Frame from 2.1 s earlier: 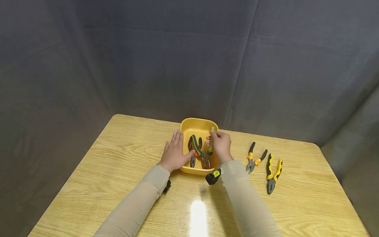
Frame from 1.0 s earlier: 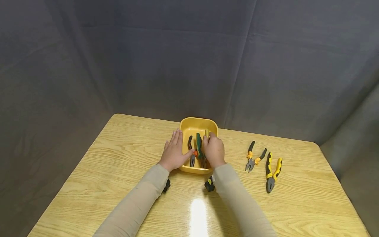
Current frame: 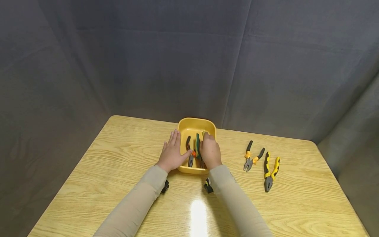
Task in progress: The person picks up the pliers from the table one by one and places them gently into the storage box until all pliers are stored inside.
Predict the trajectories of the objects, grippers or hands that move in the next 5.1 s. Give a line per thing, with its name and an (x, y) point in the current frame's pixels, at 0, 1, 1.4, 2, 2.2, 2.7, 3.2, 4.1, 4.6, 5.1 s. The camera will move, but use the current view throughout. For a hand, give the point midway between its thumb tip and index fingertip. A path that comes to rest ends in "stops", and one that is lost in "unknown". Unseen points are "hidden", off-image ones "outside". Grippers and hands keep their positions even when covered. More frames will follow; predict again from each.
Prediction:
right hand: (204, 137) (203, 138) (201, 144) (201, 143) (201, 143) (200, 139) (200, 136) (206, 132) (210, 132) (213, 132)

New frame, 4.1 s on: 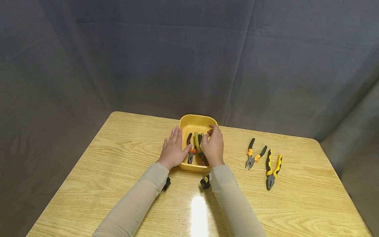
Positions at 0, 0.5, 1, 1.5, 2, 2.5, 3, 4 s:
right hand: (208, 129) (212, 129) (215, 130) (218, 132) (223, 133) (229, 134) (235, 136) (246, 145)

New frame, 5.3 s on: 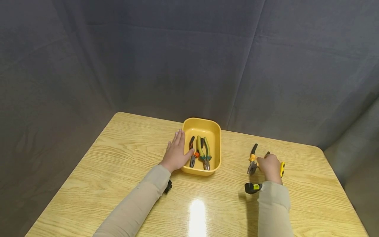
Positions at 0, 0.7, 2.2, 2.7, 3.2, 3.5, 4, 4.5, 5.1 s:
black pliers with light orange collars: (256, 161) (256, 161) (249, 160) (248, 161) (247, 164) (247, 165) stops
right hand: (258, 159) (257, 161) (249, 158) (248, 158) (248, 160) (249, 158) (247, 155) (249, 154) (250, 152)

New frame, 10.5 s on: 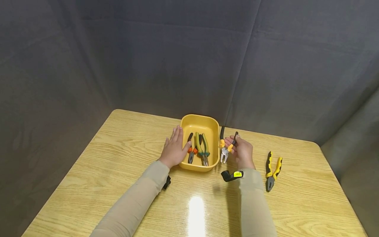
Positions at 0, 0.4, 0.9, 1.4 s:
black pliers with light orange collars: (226, 146) (224, 145) (219, 144) (215, 143)
right hand: (232, 135) (230, 133) (225, 132) (221, 131)

